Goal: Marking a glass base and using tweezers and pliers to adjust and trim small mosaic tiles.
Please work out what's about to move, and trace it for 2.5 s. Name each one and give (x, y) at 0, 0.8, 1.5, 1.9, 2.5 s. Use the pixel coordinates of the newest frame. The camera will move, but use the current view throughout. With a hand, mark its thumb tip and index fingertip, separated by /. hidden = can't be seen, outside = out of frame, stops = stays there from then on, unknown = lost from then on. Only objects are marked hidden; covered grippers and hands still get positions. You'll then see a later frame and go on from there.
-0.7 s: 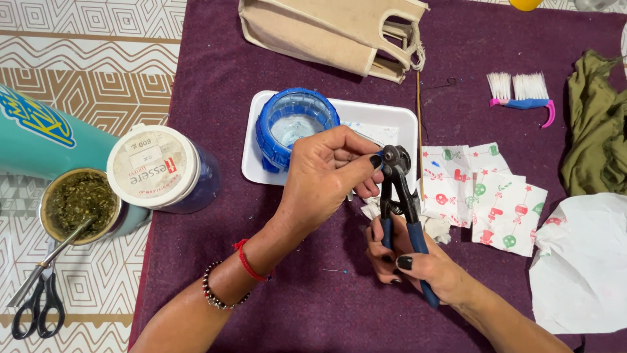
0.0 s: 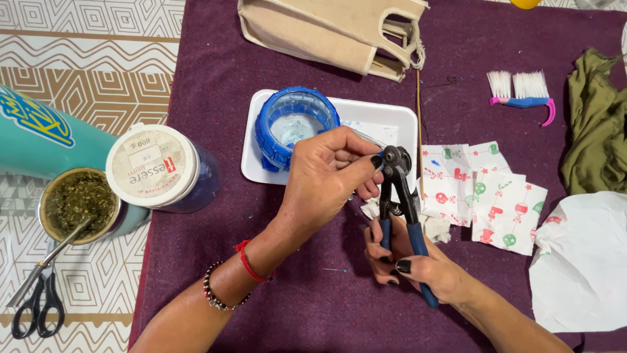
left hand: (377, 162)/(377, 157) (379, 163)/(379, 160) (376, 154)/(374, 140) (373, 157)/(368, 152) (368, 159)/(367, 153)
right hand: (398, 268)/(380, 245) (398, 266)/(379, 245) (414, 258)/(386, 238) (404, 265)/(378, 245) (400, 265)/(382, 246)

